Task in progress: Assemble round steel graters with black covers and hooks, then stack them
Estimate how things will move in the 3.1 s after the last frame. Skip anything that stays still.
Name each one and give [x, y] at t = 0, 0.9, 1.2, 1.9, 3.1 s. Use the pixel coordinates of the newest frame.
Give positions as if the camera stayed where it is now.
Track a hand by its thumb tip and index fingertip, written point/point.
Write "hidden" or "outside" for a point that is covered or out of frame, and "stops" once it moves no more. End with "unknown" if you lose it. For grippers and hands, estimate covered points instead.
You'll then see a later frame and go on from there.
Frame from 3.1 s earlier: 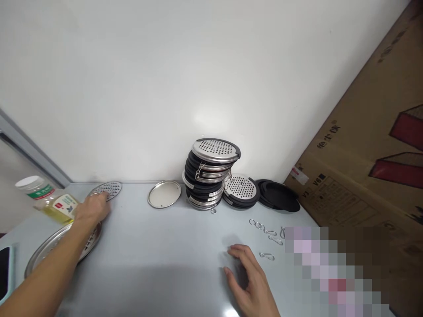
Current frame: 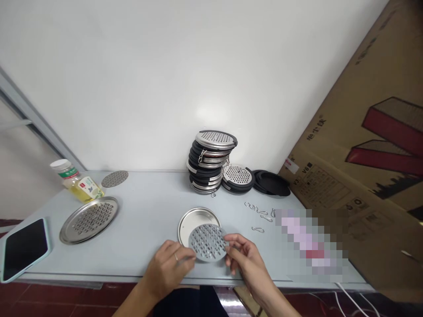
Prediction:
perforated steel grater disc: [208, 242] [200, 231] [198, 232] [201, 232] [204, 234]
left hand: [188, 257]/[192, 265] [183, 238]/[184, 227] [182, 239]/[185, 227] [187, 242]/[191, 222] [211, 232]/[215, 219]
right hand: [224, 243]/[224, 239] [216, 237]/[213, 233] [212, 242]/[209, 238] [211, 241]/[211, 227] [210, 242]/[213, 230]

